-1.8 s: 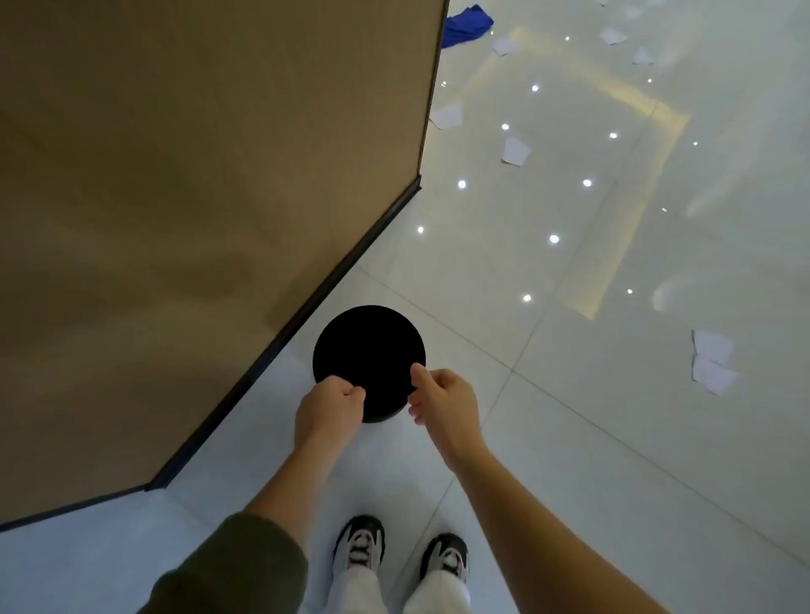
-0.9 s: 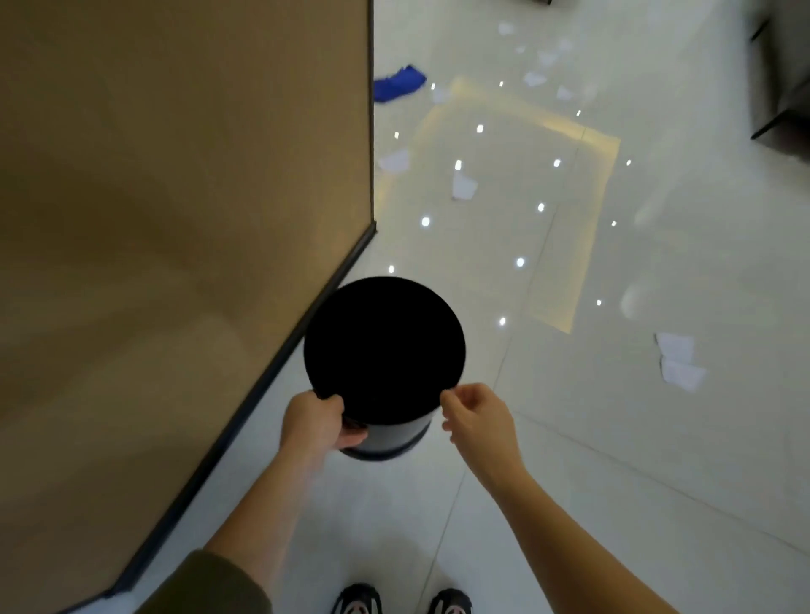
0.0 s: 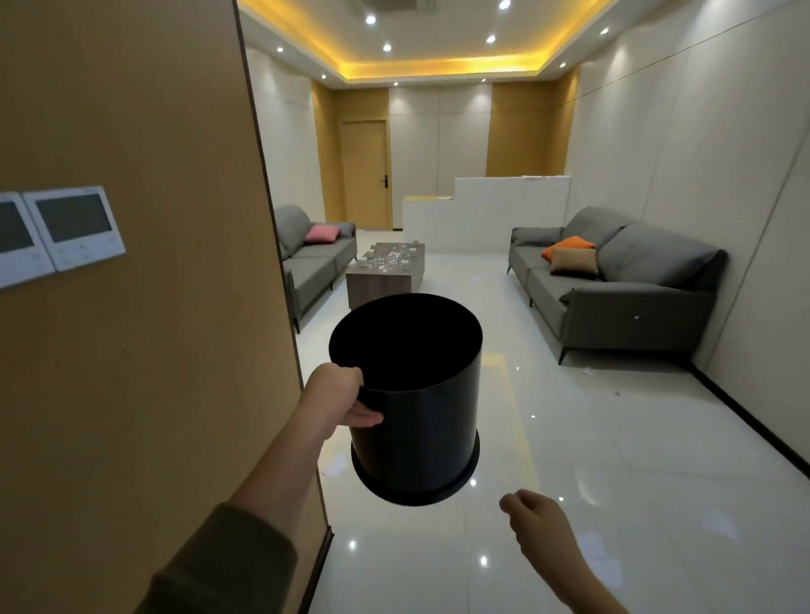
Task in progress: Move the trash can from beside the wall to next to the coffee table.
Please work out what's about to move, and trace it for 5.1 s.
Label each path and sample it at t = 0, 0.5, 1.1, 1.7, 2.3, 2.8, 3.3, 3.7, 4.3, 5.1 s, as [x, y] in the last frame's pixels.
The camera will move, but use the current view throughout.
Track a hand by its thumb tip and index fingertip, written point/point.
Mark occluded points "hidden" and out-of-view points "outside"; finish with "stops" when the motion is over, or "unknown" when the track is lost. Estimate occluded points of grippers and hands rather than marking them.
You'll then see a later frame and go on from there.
black trash can: [409, 395] [427, 377] [461, 311] [464, 277] [455, 235] [460, 227] [458, 224] [452, 210] [452, 205] [443, 212]
left hand: [367, 385]/[369, 390] [387, 341]/[385, 351] [431, 278]/[433, 286] [440, 246]/[443, 251] [437, 210]/[440, 214] [445, 206]/[448, 209] [444, 206]/[447, 207] [441, 195]/[442, 197] [443, 190]/[442, 192] [435, 204]/[436, 207]
right hand: [501, 507]/[521, 523] [539, 308]/[533, 330] [536, 263]/[538, 280] [508, 226]/[511, 242] [489, 198]/[489, 208] [492, 191]/[492, 198] [483, 194]/[486, 199] [475, 182]/[475, 187] [470, 178]/[472, 182] [454, 192]/[456, 194]

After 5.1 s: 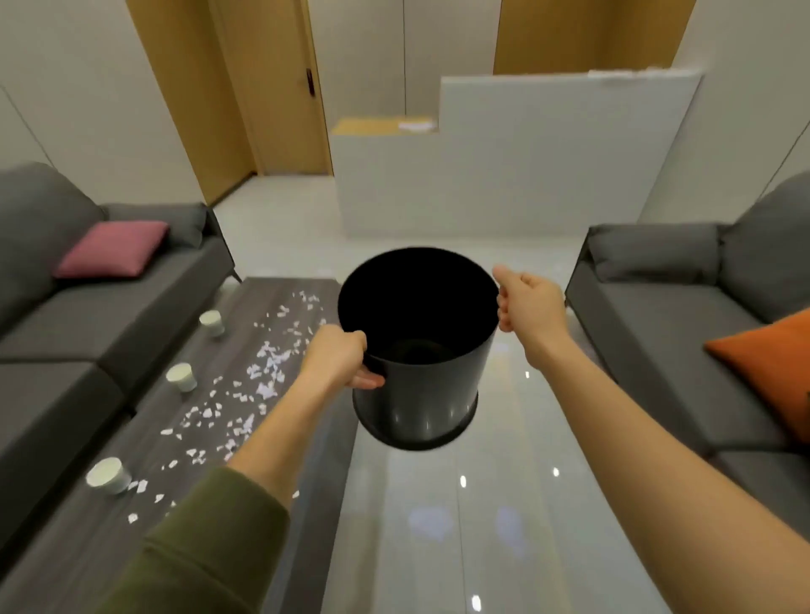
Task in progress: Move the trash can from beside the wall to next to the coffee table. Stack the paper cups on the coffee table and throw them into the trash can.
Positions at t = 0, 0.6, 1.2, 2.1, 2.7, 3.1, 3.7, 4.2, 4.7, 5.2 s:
black trash can: [418, 344] [432, 429] [415, 513] [395, 550] stops
paper cup: [260, 522] [260, 522] [260, 522] [260, 522] [260, 522] [260, 522] [250, 480] [288, 384] [321, 353] [325, 370]
left hand: [358, 347]/[365, 359] [399, 439]/[402, 425] [394, 534]/[386, 518] [379, 562]/[390, 580] [299, 485]/[304, 492] [278, 490]/[231, 495] [258, 466]/[230, 461] [298, 375]/[270, 370] [330, 344]/[308, 337] [334, 360]/[313, 352]
right hand: [495, 269]/[513, 294] [467, 386]/[470, 404] [440, 472]/[446, 485] [406, 494]/[414, 505] [349, 458]/[363, 465] [297, 440]/[317, 443] [256, 408]/[274, 414] [303, 357]/[316, 355] [330, 323]/[342, 318] [312, 316]/[324, 311]

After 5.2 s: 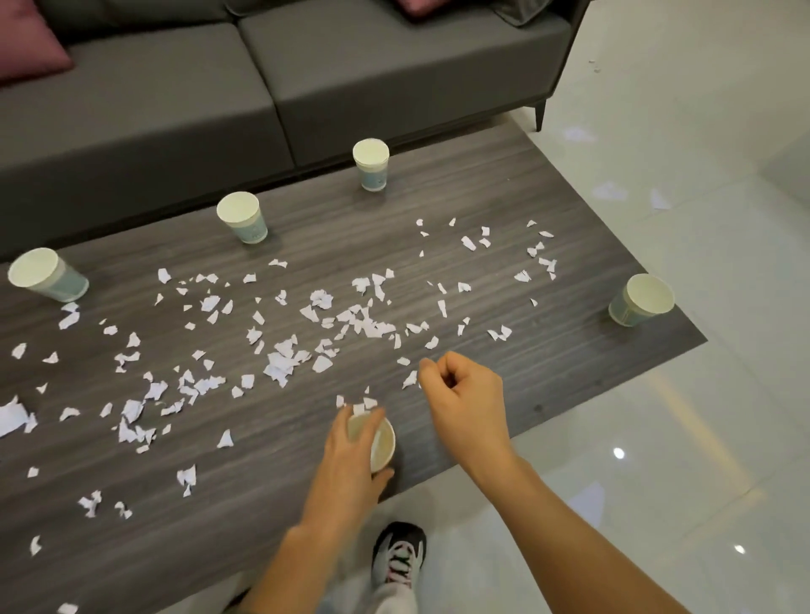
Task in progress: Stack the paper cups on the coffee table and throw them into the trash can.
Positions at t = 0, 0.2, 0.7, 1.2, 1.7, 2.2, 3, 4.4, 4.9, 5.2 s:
paper cup: [377, 442] [389, 366] [469, 219] [522, 260] [490, 289] [496, 310] hidden hidden hidden hidden
paper cup: [382, 448] [394, 372] hidden hidden hidden hidden hidden hidden hidden hidden
paper cup: [640, 300] [640, 300] [640, 300] [623, 297] [605, 294] [527, 233] [350, 207] hidden hidden hidden
paper cup: [242, 216] [242, 216] [242, 216] [242, 216] [242, 216] [242, 216] [242, 216] [318, 167] [360, 195] [388, 187]
left hand: [392, 465]/[383, 401] [409, 380]/[391, 318] [501, 230]/[461, 169] [572, 271]/[524, 215] [537, 299]/[488, 249] [538, 291]/[503, 268] [350, 259]/[315, 209] [333, 168]/[314, 128] [358, 178]/[339, 153] [389, 142]/[351, 112]
right hand: [425, 363]/[451, 397] [416, 305]/[439, 333] [526, 224]/[531, 209] [602, 292]/[628, 238] [611, 306]/[609, 274] [525, 259]/[507, 187] [336, 226]/[333, 166] [312, 224]/[333, 187] [346, 214]/[354, 171] [371, 204]/[384, 163]

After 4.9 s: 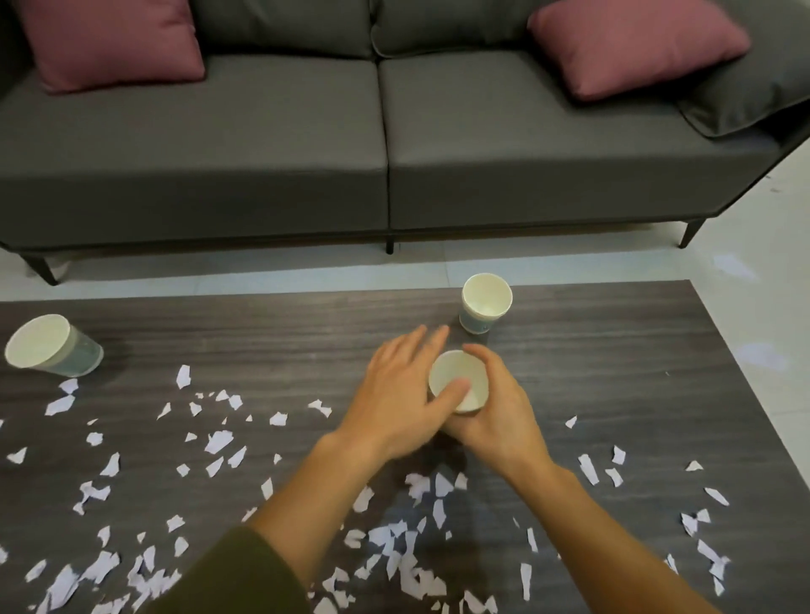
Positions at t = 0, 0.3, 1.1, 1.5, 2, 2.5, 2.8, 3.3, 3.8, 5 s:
paper cup: [458, 381] [501, 365] hidden hidden hidden hidden hidden hidden hidden hidden
paper cup: [485, 303] [485, 303] [398, 347] [248, 421] [34, 405] [82, 389] [115, 393] hidden hidden hidden
paper cup: [53, 347] [53, 347] [53, 347] [53, 347] [53, 347] [53, 347] [41, 337] outside outside hidden
left hand: [465, 374]/[448, 316] [520, 298]/[479, 240] [430, 372]/[413, 274] [268, 465]/[241, 355] outside [82, 354]/[39, 297] [37, 342]/[15, 296] outside outside outside
right hand: [430, 412]/[460, 343] [469, 393]/[506, 332] [369, 396]/[428, 306] [205, 493]/[247, 346] outside [11, 448]/[68, 340] [54, 443]/[105, 352] outside outside outside

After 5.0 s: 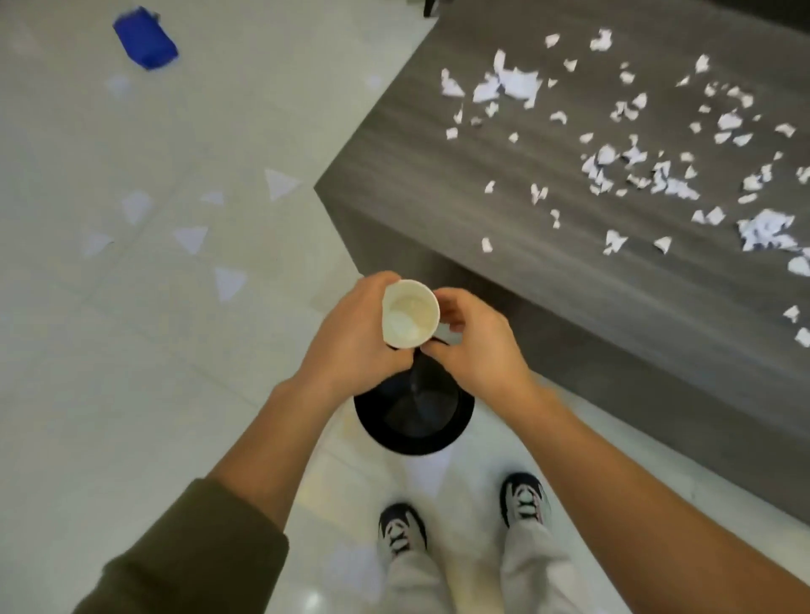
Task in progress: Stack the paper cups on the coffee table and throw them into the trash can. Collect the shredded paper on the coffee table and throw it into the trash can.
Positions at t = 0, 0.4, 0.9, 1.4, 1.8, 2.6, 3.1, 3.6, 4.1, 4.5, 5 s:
paper cup: [410, 314] [407, 385] [420, 390] stops
shredded white paper scraps: [614, 158] [614, 158] [614, 158] [614, 158] [614, 158] [614, 158] [614, 158] [559, 91] [562, 83] stops
left hand: [416, 345]/[408, 287] [412, 413]/[392, 369] [419, 405]/[402, 365] [392, 371]/[396, 367] [392, 234]/[401, 230] [477, 79]/[474, 80] [489, 87]/[463, 32] [589, 87]/[584, 68] [542, 74]/[537, 52] [518, 73]/[522, 47] [572, 42]/[569, 19]
right hand: [416, 342]/[426, 295] [451, 389]/[446, 357] [441, 371]/[443, 353] [452, 353]/[476, 378] [477, 229]/[507, 253] [585, 66]/[607, 85] [591, 67]/[605, 87] [630, 61]/[639, 82] [621, 17]/[626, 4] [579, 40]/[574, 36] [687, 61]/[685, 47]

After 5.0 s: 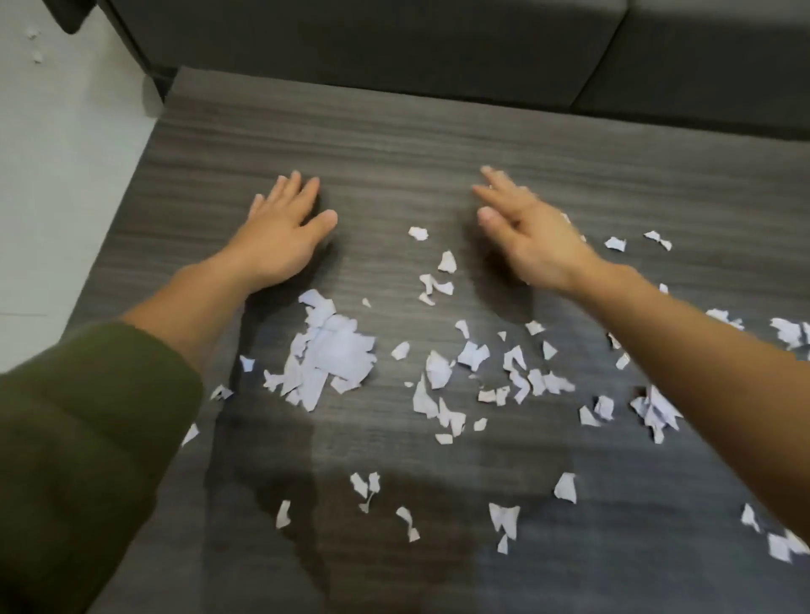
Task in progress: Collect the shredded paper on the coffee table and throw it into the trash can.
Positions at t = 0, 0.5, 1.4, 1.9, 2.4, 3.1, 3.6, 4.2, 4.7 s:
shredded white paper scraps: [329, 354] [329, 354] [428, 381] [362, 377] [386, 383] [373, 365] [421, 399] [418, 430] [357, 483]
left hand: [329, 209]/[314, 172] [277, 268]/[275, 225] [417, 339]/[413, 287] [308, 495]/[292, 370] [376, 573]/[361, 416] [411, 521]/[354, 352] [460, 444]/[455, 323] [412, 420]/[401, 414] [344, 488]/[330, 487]
right hand: [481, 211]/[471, 185] [414, 230]/[414, 201] [644, 312]/[647, 289] [378, 364]/[398, 312] [483, 525]/[524, 413] [376, 376]/[411, 309] [445, 371]/[447, 329] [452, 430]/[437, 389] [409, 491]/[405, 443]

